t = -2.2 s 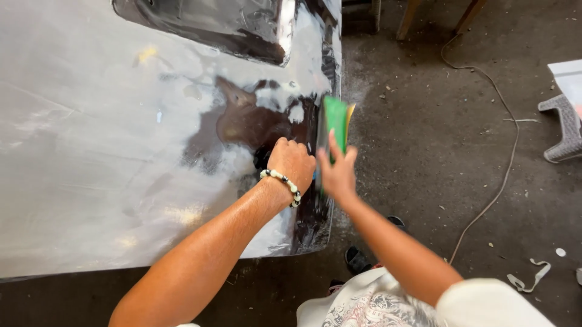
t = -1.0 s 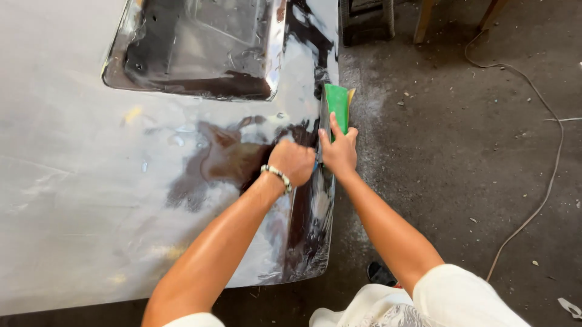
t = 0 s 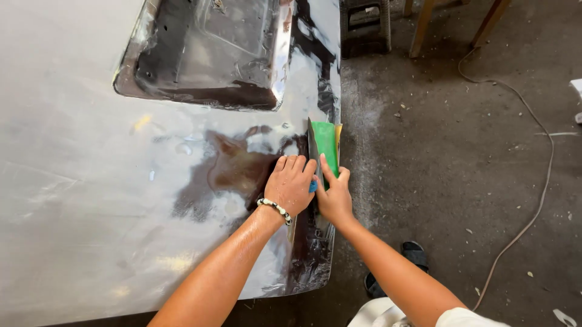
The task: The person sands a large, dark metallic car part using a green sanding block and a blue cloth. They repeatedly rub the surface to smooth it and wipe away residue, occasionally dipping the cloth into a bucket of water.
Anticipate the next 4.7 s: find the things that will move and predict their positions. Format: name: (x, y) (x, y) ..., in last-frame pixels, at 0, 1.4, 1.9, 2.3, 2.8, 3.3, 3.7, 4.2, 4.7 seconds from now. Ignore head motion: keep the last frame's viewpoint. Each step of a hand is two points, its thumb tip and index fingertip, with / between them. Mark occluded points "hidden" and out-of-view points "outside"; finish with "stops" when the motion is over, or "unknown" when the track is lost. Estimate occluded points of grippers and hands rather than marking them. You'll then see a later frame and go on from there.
green sanding block with sandpaper: (326, 156) (352, 135) (346, 154) (352, 143) (343, 164) (365, 175) (345, 141) (328, 159) (335, 122)
left hand: (310, 189)/(311, 164) (315, 190)/(313, 171) (316, 191)/(312, 173) (317, 193)/(314, 172) (319, 191)/(317, 170) (319, 194)/(317, 171) (317, 195)/(317, 161) (315, 192)/(314, 152) (308, 203)/(310, 178)
right hand: (316, 171)/(323, 149) (337, 150)/(349, 134) (334, 164)/(345, 146) (337, 158)/(349, 140) (335, 182)/(344, 162) (351, 187)/(363, 171) (334, 154)/(342, 139) (321, 172)/(329, 152) (325, 140)/(334, 122)

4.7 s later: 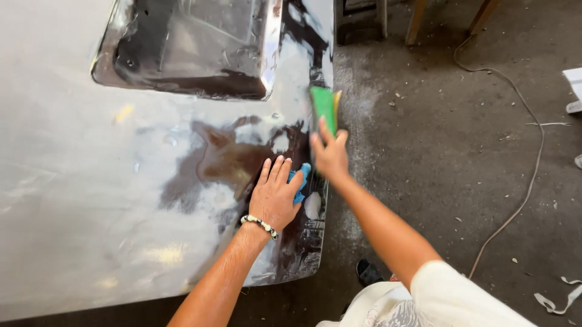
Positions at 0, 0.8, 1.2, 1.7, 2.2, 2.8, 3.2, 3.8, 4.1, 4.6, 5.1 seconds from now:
green sanding block with sandpaper: (324, 119) (320, 160) (347, 169) (352, 185) (398, 161) (413, 146) (407, 136) (386, 89) (368, 62) (354, 25) (342, 29)
blue cloth: (299, 183) (300, 196) (305, 199) (330, 216) (380, 193) (401, 177) (399, 169) (386, 118) (372, 88) (361, 51) (356, 55)
left hand: (297, 200)/(298, 175) (298, 209)/(290, 172) (299, 209)/(291, 178) (311, 249)/(302, 210) (342, 181)/(329, 146) (334, 222)/(321, 189) (341, 219)/(328, 190) (341, 133)/(323, 107) (333, 114)/(313, 93) (325, 123)/(322, 98) (337, 130)/(331, 106)
right hand: (313, 137)/(322, 119) (313, 181)/(320, 160) (356, 171)/(342, 169) (365, 183)/(341, 183) (416, 160)/(390, 156) (430, 141)/(403, 141) (421, 129)/(396, 135) (395, 80)/(375, 92) (377, 53)/(360, 68) (363, 11)/(347, 27) (352, 15)/(337, 32)

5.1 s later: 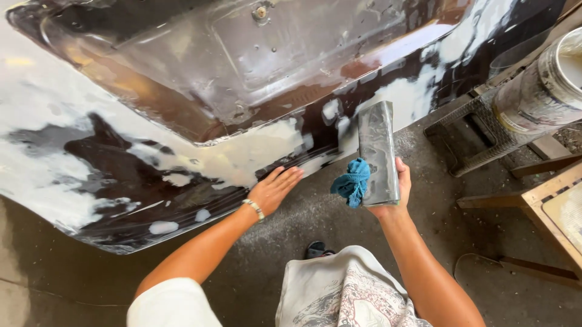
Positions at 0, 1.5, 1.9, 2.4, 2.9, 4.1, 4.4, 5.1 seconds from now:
green sanding block with sandpaper: (378, 153) (370, 166) (377, 175) (448, 159) (472, 107) (490, 91) (485, 89) (485, 85)
blue cloth: (352, 182) (338, 187) (347, 197) (422, 183) (445, 134) (470, 124) (464, 124) (461, 124)
left hand: (279, 189)/(301, 173) (268, 196)/(289, 182) (323, 180)/(340, 159) (360, 166)/(377, 144) (371, 150)/(393, 134) (412, 146)/(378, 138) (373, 137)/(341, 154) (341, 123)/(314, 139)
right hand: (398, 159)/(374, 148) (387, 176)/(367, 159) (396, 181)/(372, 168) (468, 163)/(441, 152) (493, 112)/(469, 103) (509, 90)/(484, 87) (505, 89)/(480, 86) (505, 85)/(479, 84)

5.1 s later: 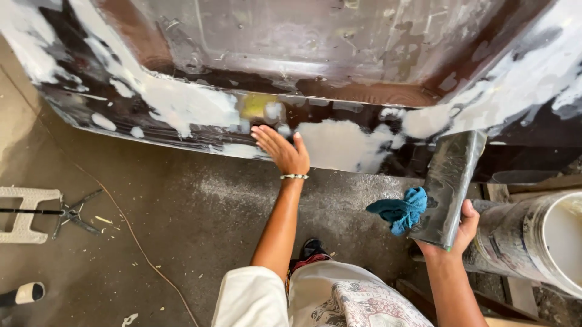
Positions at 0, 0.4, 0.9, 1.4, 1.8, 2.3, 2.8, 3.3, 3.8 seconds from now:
green sanding block with sandpaper: (450, 189) (445, 190) (440, 187) (420, 179) (418, 184) (482, 171) (466, 222) (451, 249) (437, 273)
blue cloth: (401, 211) (394, 212) (389, 208) (375, 200) (371, 202) (436, 189) (478, 205) (477, 226) (476, 246)
left hand: (297, 133)/(259, 127) (309, 120)/(278, 106) (288, 109)/(254, 95) (344, 158)/(336, 131) (343, 161)/(332, 134) (449, 180)/(451, 169) (480, 209)/(478, 199) (497, 243)/(495, 225) (464, 254)/(470, 237)
right hand: (469, 202)/(447, 185) (464, 203)/(443, 184) (458, 198)/(438, 183) (439, 189)/(418, 174) (433, 196)/(414, 181) (493, 189)/(486, 168) (472, 218)/(469, 218) (471, 245)/(478, 254) (449, 263)/(433, 265)

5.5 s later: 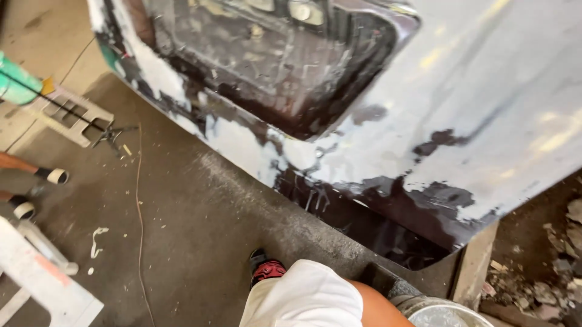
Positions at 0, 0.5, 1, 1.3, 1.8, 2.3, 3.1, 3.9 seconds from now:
green sanding block with sandpaper: hidden hidden hidden (406, 205) (349, 129) (200, 78) (212, 84) (211, 76)
blue cloth: hidden hidden (399, 215) (270, 126) (200, 98) (193, 106) (183, 98) (238, 148)

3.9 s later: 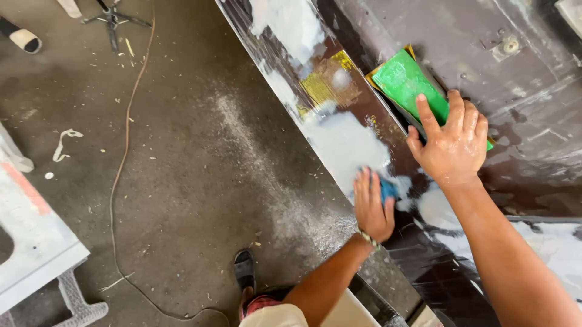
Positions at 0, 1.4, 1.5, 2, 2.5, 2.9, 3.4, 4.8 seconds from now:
green sanding block with sandpaper: (416, 93) (424, 104) (424, 103) (438, 102) (440, 88) (431, 59) (467, 138) (359, 194)
blue cloth: (387, 190) (362, 207) (371, 220) (300, 108) (366, 212) (345, 108) (353, 91) (358, 83)
left hand: (385, 190)/(368, 166) (362, 207)/(338, 192) (374, 217)/(349, 201) (308, 108)/(286, 109) (369, 211)/(368, 203) (345, 120)/(356, 92) (346, 89)/(379, 87) (348, 79)/(366, 93)
right hand: (414, 129)/(423, 101) (418, 137)/(427, 111) (420, 136)/(429, 110) (434, 131)/(443, 102) (432, 114)/(441, 81) (420, 90)/(428, 53) (412, 145)/(452, 140) (343, 170)/(350, 191)

